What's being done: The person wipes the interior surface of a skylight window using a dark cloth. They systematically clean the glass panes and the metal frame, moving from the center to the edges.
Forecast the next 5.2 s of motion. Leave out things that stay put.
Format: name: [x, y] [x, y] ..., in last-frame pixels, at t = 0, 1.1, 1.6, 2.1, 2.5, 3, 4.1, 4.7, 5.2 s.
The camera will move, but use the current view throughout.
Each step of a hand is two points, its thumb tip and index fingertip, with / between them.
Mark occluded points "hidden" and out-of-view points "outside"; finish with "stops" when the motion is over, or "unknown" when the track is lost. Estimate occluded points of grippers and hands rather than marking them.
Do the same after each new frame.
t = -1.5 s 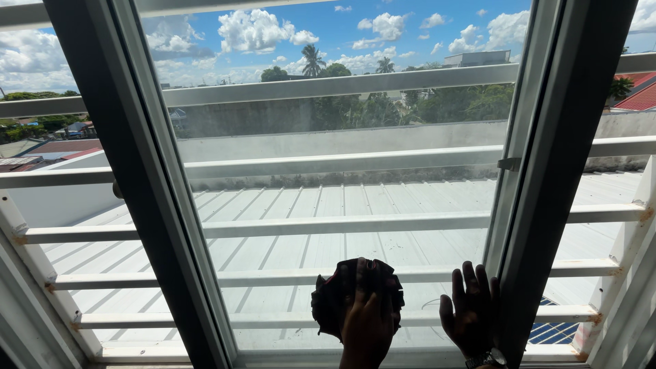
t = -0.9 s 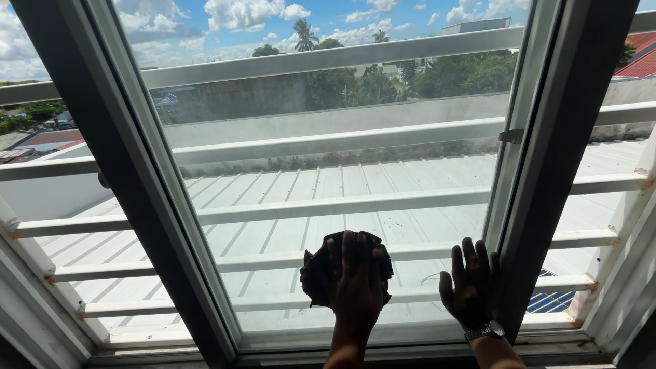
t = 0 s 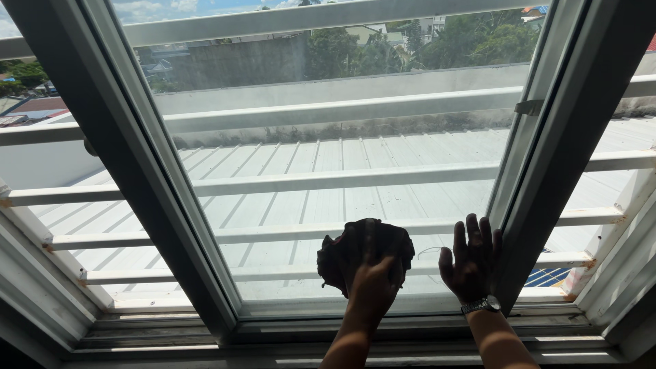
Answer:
dark cleaning cloth: [365, 257] [330, 265] [318, 244] [303, 251] [299, 267] [310, 274] [321, 276] [320, 267] [306, 251]
left hand: [403, 262]/[400, 243] [358, 255]/[347, 231] [342, 235]/[327, 211] [333, 245]/[317, 222] [327, 256]/[309, 233] [337, 261]/[317, 240] [355, 275]/[338, 253] [356, 260]/[344, 246] [341, 251]/[329, 233]
right hand: [444, 249]/[458, 223] [441, 246]/[455, 220] [392, 260]/[390, 236] stops

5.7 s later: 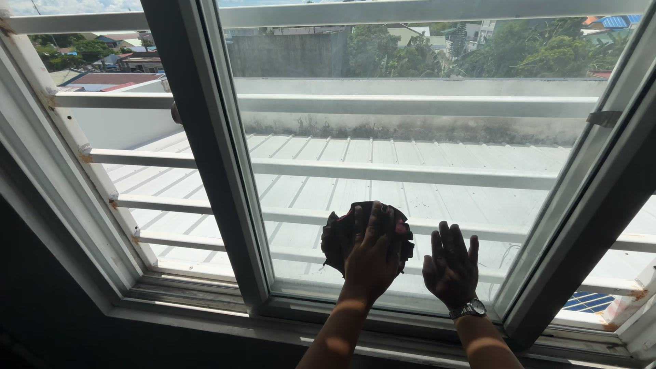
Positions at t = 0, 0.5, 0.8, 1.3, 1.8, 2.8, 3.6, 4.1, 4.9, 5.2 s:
dark cleaning cloth: [367, 239] [381, 252] [384, 258] [390, 229] [364, 262] [336, 275] [305, 250] [343, 248] [370, 266] [370, 254]
left hand: [401, 248]/[393, 225] [416, 267]/[415, 251] [418, 274]/[422, 255] [431, 241]/[432, 221] [398, 267]/[399, 246] [367, 270]/[337, 243] [337, 239]/[293, 220] [379, 257]/[364, 243] [407, 270]/[402, 253] [412, 260]/[402, 236]

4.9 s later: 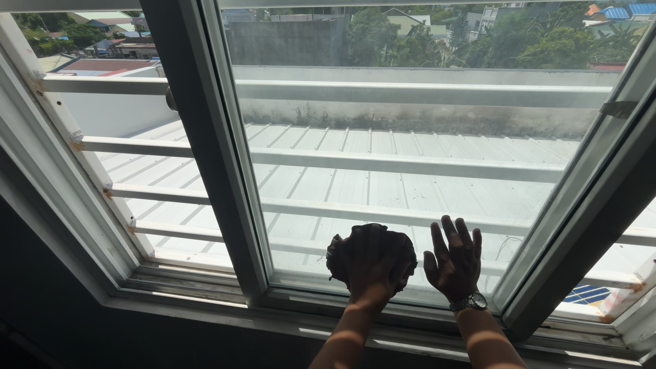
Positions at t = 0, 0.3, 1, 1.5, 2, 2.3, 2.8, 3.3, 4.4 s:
dark cleaning cloth: [371, 258] [371, 247] [383, 239] [378, 242] [371, 277] [386, 252] [402, 250] [434, 241] [468, 227]
left hand: [408, 263]/[403, 246] [413, 253]/[403, 228] [425, 254]/[416, 228] [422, 257]/[412, 229] [407, 286]/[401, 257] [424, 258]/[416, 233] [443, 256]/[434, 230] [475, 265]/[474, 249] [507, 244]/[529, 220]
right hand: [426, 250]/[433, 224] [428, 250]/[433, 224] [428, 249]/[430, 224] [424, 250]/[424, 225] [430, 255]/[424, 231] [435, 256]/[429, 234] [475, 262]/[476, 244] [524, 264]/[537, 245] [521, 277]/[551, 253]

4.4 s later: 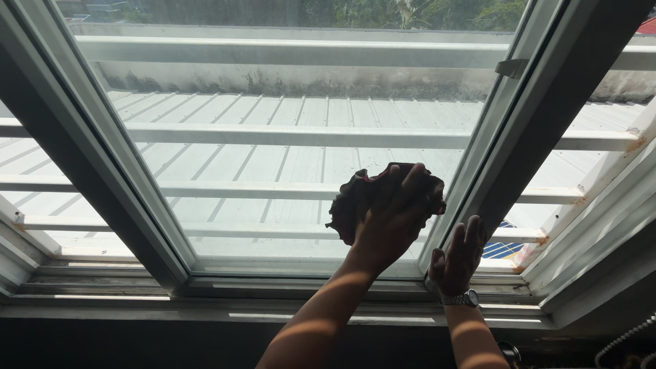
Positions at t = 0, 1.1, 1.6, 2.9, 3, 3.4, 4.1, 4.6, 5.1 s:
dark cleaning cloth: [387, 203] [375, 259] [393, 226] [288, 244] [296, 257] [290, 244] [295, 263] [295, 251] [280, 245]
left hand: [424, 217]/[442, 193] [401, 275]/[413, 263] [419, 242]/[440, 222] [321, 248]/[320, 228] [326, 261]/[328, 242] [322, 253]/[326, 235] [324, 272]/[329, 252] [325, 255]/[328, 237] [312, 241]/[301, 224]
right hand: [438, 248]/[463, 223] [444, 248]/[459, 223] [444, 248]/[452, 220] [369, 222]/[366, 201] stops

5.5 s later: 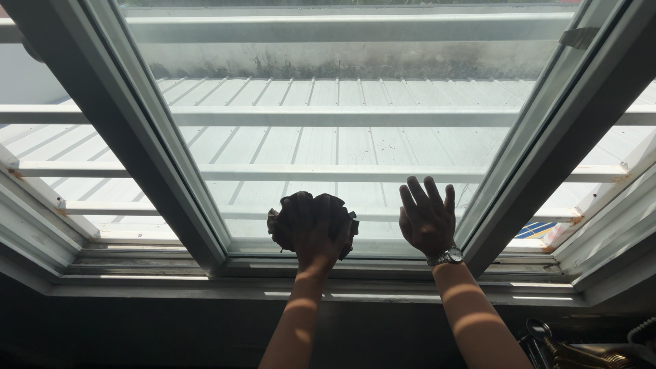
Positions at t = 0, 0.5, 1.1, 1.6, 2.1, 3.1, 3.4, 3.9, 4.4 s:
dark cleaning cloth: [313, 224] [310, 221] [308, 229] [299, 225] [286, 223] [335, 225] [352, 233] [368, 239] [392, 230]
left hand: [348, 225]/[326, 202] [345, 220]/[327, 203] [343, 230]/[330, 217] [333, 223]/[320, 205] [313, 218]/[305, 208] [370, 228]/[360, 203] [384, 240]/[385, 221] [397, 250]/[408, 232] [423, 239]/[438, 220]
right hand: [404, 206]/[401, 186] [405, 205]/[403, 185] [405, 206]/[401, 186] [404, 206]/[402, 185] [405, 205]/[403, 184] [412, 216]/[406, 197] [422, 229]/[417, 212] [423, 239]/[418, 224] [477, 244]/[484, 218]

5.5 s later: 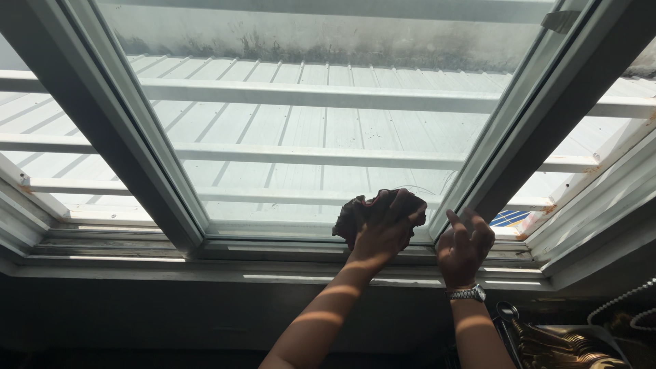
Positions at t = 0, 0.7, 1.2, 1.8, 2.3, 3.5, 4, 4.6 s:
dark cleaning cloth: [379, 217] [362, 232] [351, 228] [323, 226] [295, 222] [232, 239] [237, 231] [208, 225]
left hand: [407, 231]/[421, 215] [385, 244]/[401, 225] [376, 239]/[383, 231] [348, 232]/[358, 218] [319, 222]/[321, 201] [263, 234]/[244, 210] [257, 221]/[236, 203] [220, 232]/[200, 209]
right hand: [452, 229]/[449, 214] [450, 222]/[494, 208] [450, 223]/[492, 210] [452, 220]/[493, 209] [464, 218]/[498, 209] [274, 252]/[259, 231] [280, 250]/[264, 235] [236, 249]/[222, 230]

